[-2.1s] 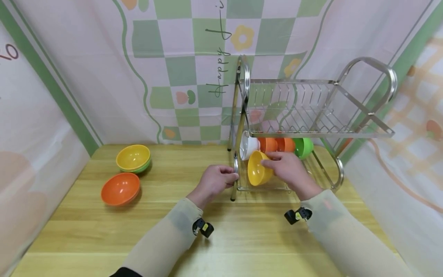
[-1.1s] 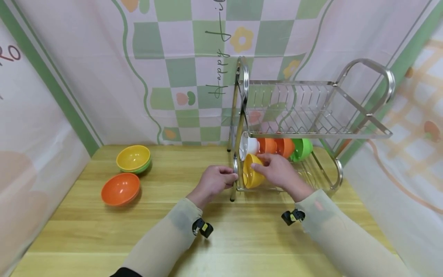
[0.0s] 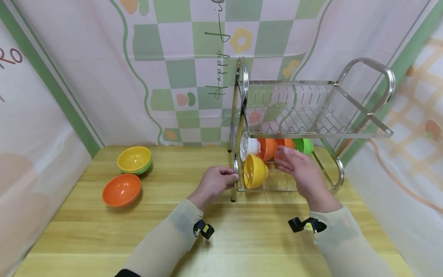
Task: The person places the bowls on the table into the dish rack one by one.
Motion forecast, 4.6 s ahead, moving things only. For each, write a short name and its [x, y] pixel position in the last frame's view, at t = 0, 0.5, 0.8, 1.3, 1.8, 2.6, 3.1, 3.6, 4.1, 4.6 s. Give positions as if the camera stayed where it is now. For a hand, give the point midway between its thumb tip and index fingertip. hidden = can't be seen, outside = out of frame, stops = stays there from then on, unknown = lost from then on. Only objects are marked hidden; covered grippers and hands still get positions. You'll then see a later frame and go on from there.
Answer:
left hand: [248, 177] [247, 176] [248, 176] [245, 176] [223, 175] [213, 179] [208, 183] [186, 184] [117, 171] [99, 178]
right hand: [290, 147] [292, 148] [283, 153] [266, 161] [255, 163] [245, 167] stops

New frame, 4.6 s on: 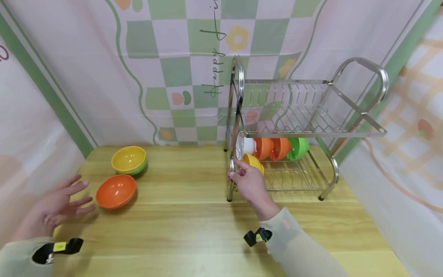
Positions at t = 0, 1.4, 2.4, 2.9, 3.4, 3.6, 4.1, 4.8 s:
orange plastic bowl: [116, 192] [117, 192] [131, 192] [152, 193] [173, 193] [178, 196] [187, 198] [191, 193]
left hand: [92, 179] [110, 190] [126, 188] [149, 185] [167, 186] [173, 188] [181, 189] [185, 185]

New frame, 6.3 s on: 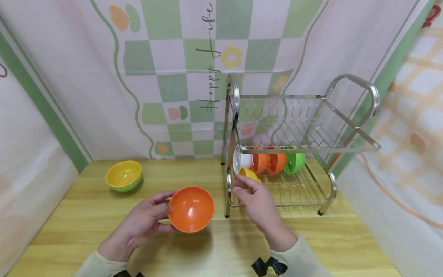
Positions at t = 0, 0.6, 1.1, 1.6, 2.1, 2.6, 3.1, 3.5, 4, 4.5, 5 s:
orange plastic bowl: [191, 209] [199, 212] [204, 214] [205, 214] [207, 215] [213, 213] [228, 210] [257, 192] [277, 187] [286, 185] [291, 182]
left hand: [186, 201] [193, 203] [198, 204] [200, 204] [202, 204] [206, 202] [206, 187] [208, 175] [226, 179] [238, 180] [240, 184]
right hand: [243, 181] [234, 198] [232, 198] [231, 200] [231, 202] [237, 201] [253, 199] [286, 187] [304, 182] [313, 181] [318, 178]

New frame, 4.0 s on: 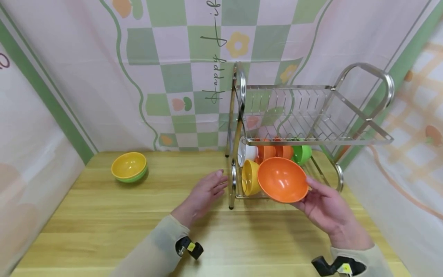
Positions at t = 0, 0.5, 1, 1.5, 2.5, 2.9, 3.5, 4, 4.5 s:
orange plastic bowl: [283, 180] [292, 178] [297, 175] [303, 173] [303, 169] [298, 170] [289, 173] [284, 175] [281, 177]
left hand: [231, 171] [243, 172] [245, 177] stops
right hand: [311, 175] [320, 174] [326, 171] [332, 168] [331, 165] [324, 165] [314, 166] [306, 165] [301, 167]

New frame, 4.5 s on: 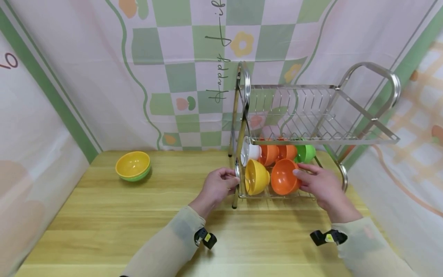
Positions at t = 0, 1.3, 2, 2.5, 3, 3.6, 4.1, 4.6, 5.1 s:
orange plastic bowl: [285, 177] [277, 178] [276, 177] [276, 178] [280, 177] stops
left hand: [248, 178] [248, 178] [248, 179] [248, 179] [248, 179] [247, 179] [247, 179] [240, 175] [230, 173]
right hand: [305, 167] [289, 167] [289, 167] [289, 167] [308, 149] [299, 153] [272, 166] [256, 172] [246, 174]

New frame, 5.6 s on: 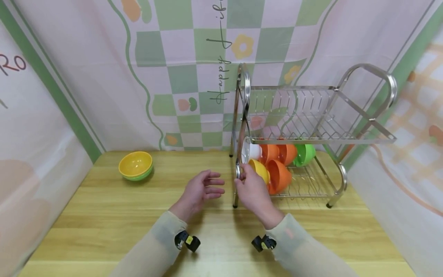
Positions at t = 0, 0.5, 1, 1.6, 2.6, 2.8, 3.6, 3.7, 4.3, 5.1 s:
yellow plastic bowl: [136, 164] [136, 164] [136, 164] [136, 164] [140, 163] [139, 163] [138, 162] [138, 160] [142, 158] [161, 164]
left hand: [225, 172] [213, 171] [157, 143] [123, 154] [132, 167] [132, 168] [129, 166] [130, 165] [134, 162] [153, 164]

